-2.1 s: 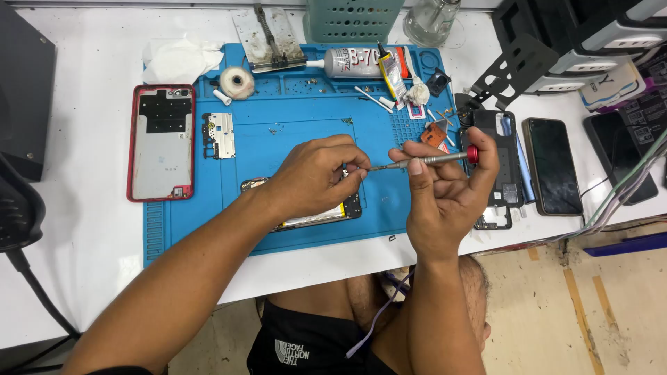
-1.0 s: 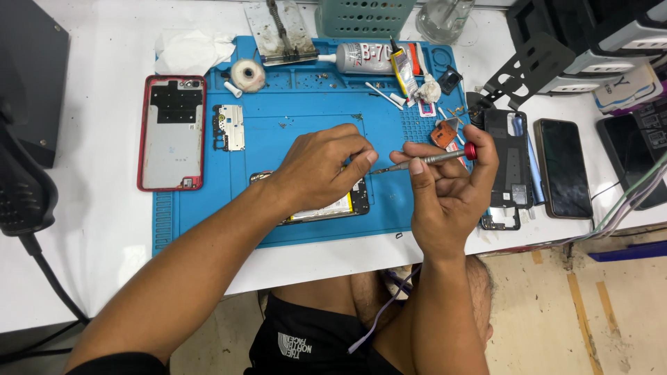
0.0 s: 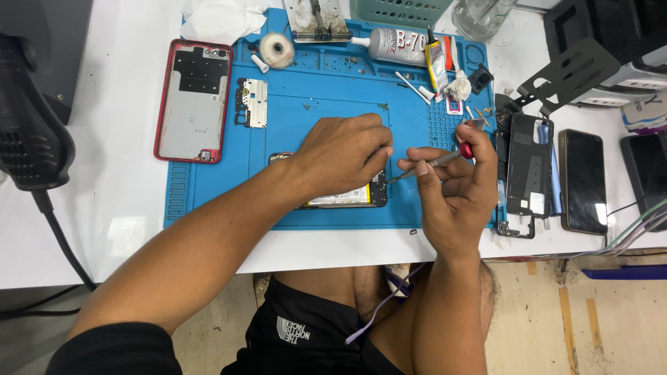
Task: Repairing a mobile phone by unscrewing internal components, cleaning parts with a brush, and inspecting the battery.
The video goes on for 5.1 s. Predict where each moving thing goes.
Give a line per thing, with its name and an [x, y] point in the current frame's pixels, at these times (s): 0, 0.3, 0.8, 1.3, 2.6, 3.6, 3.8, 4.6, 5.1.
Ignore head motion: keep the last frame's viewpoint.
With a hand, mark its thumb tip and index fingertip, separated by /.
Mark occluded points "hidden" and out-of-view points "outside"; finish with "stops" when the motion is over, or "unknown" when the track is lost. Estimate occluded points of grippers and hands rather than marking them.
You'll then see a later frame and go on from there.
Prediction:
right hand: [423, 162]/[458, 130] [415, 171]/[450, 130] [410, 176]/[436, 139] [424, 166]/[450, 129] [418, 166]/[458, 133] [419, 163]/[459, 130] [416, 168]/[444, 129] [412, 165]/[443, 129] [422, 174]/[441, 135]

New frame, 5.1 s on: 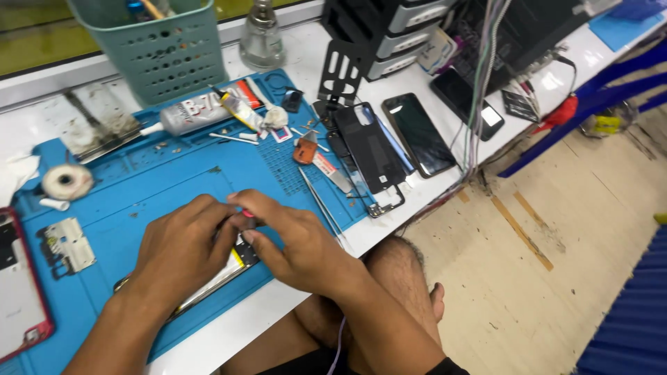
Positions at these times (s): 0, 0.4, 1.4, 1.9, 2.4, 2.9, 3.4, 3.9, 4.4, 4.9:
red-capped precision screwdriver: [244, 219] [247, 222] [256, 213] [254, 208] [276, 180] [288, 187] [286, 194] [284, 199] stops
opened phone with exposed battery: [198, 283] [205, 280] [207, 277] [205, 273] [204, 259] [196, 267] [202, 260] [190, 286] [186, 289] [191, 248]
left hand: [236, 222]/[236, 221] [232, 225]/[229, 228] [236, 223]/[235, 220] [235, 222]/[235, 217] [255, 242]/[229, 222] [255, 267]/[224, 217] [268, 272]/[217, 209] [258, 318]/[192, 240] [252, 323]/[191, 242] [247, 269]/[182, 192]
right hand: [244, 232]/[233, 195] [249, 231]/[237, 203] [248, 227]/[243, 190] [245, 226]/[250, 177] [266, 205]/[296, 144] [291, 199]/[288, 175] [286, 212]/[284, 186] [285, 214]/[284, 189] [281, 215]/[281, 189] [295, 213]/[294, 188]

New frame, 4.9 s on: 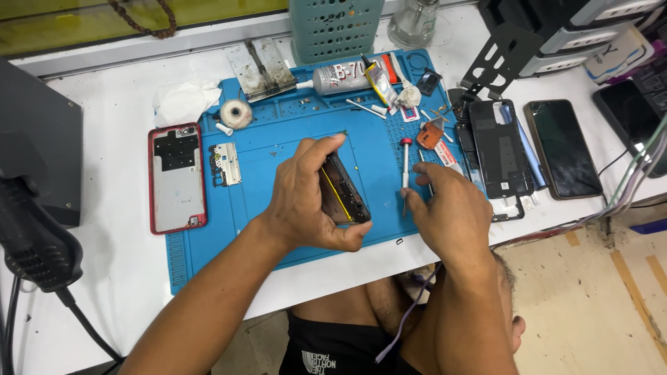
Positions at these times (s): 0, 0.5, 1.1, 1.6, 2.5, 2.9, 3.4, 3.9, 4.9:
opened phone with exposed battery: [331, 193] [332, 177] [326, 185] [331, 187] [341, 195] [343, 195] [342, 198] [343, 200] [324, 190]
wooden-handled cleaning brush: outside outside outside outside outside outside outside outside [458, 23]
left hand: [370, 226]/[338, 142] [364, 196]/[331, 120] [355, 203]/[321, 128] [360, 209]/[328, 132] [370, 222]/[344, 144] [370, 220]/[346, 146] [368, 222]/[347, 149] [368, 222]/[350, 150] [351, 217]/[324, 134]
right hand: [411, 192]/[416, 168] [410, 177]/[426, 138] outside outside outside outside outside/[438, 3] outside/[447, 11] [446, 42]/[428, 13]

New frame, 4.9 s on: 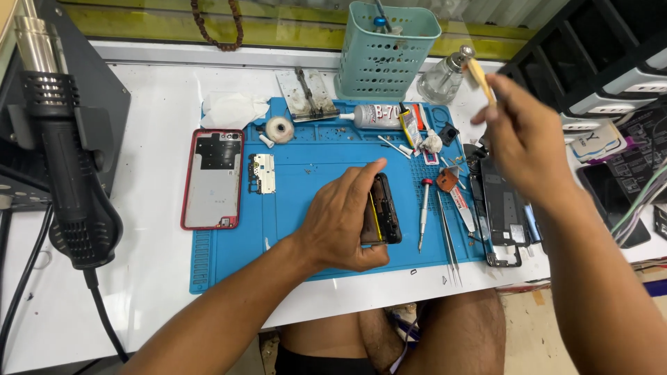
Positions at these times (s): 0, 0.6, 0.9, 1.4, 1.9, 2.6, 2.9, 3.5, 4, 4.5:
wooden-handled cleaning brush: [488, 94] [434, 229] [439, 208] [435, 206] [481, 221] [425, 236] [426, 235] [433, 225] [428, 233] [437, 239]
left hand: [384, 241]/[380, 163] [379, 244]/[398, 168] [379, 245]/[404, 172] [378, 245]/[404, 174] [377, 249]/[381, 176] [376, 236]/[396, 169] stops
right hand: [491, 108]/[477, 83] [445, 246]/[436, 214] [455, 229]/[446, 198] [449, 227]/[439, 194] [479, 239]/[487, 196] [434, 254]/[424, 222] [435, 252]/[425, 221] [439, 246]/[433, 213] [435, 252]/[426, 217] [444, 259]/[438, 222]

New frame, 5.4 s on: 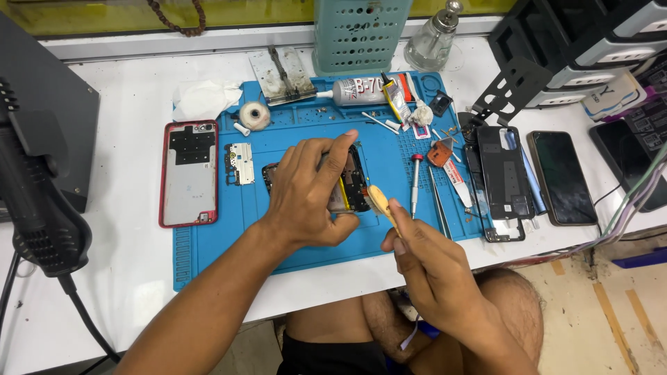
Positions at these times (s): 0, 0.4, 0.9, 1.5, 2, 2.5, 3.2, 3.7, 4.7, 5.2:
opened phone with exposed battery: [321, 184] [323, 184] [322, 182] [324, 190] [325, 189] [312, 174] [322, 185] [328, 186] [318, 174] [310, 166]
wooden-handled cleaning brush: [394, 221] [387, 214] [395, 233] [387, 194] [393, 189] [393, 197] [416, 215] [404, 226] [392, 212] [409, 204]
left hand: [351, 208]/[352, 134] [350, 208]/[349, 133] [347, 206]/[345, 128] [353, 213]/[359, 141] [360, 206]/[365, 135] [344, 194]/[341, 121] [356, 191]/[316, 149] [361, 195]/[327, 153] [343, 183]/[336, 130] [337, 173]/[323, 111]
right hand: [400, 245]/[394, 205] [391, 239]/[389, 198] [398, 255]/[398, 215] [391, 221]/[392, 177] [401, 214]/[391, 174] [402, 220]/[385, 178] [421, 241]/[416, 192] [413, 253]/[403, 208] [399, 233]/[390, 197] [417, 225]/[407, 189]

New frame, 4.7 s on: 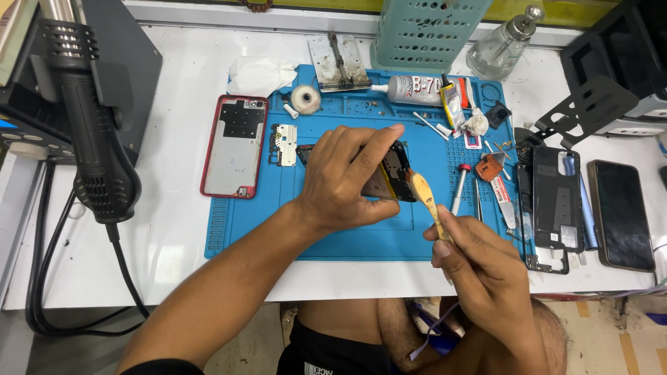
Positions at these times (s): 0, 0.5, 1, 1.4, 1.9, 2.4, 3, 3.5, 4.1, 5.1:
opened phone with exposed battery: [367, 172] [359, 163] [351, 167] [354, 166] [371, 161] [354, 162] [357, 171] [361, 176] [376, 185] [362, 165]
wooden-handled cleaning brush: [439, 224] [456, 219] [447, 208] [465, 197] [483, 195] [450, 221] [434, 240] [436, 248] [437, 238] [436, 240]
left hand: [389, 185]/[397, 130] [384, 174]/[385, 108] [387, 185]/[380, 108] [388, 186]/[385, 122] [394, 182]/[378, 109] [382, 178]/[350, 114] [387, 176]/[355, 123] [387, 176]/[361, 128] [389, 180]/[386, 142] [370, 162]/[361, 119]
right hand: [442, 247]/[440, 209] [462, 243]/[457, 202] [450, 230]/[449, 192] [464, 221]/[465, 192] [470, 225]/[483, 189] [459, 257]/[451, 218] [445, 272]/[423, 240] [458, 287]/[439, 237] [448, 276]/[444, 229] [452, 279]/[442, 227]

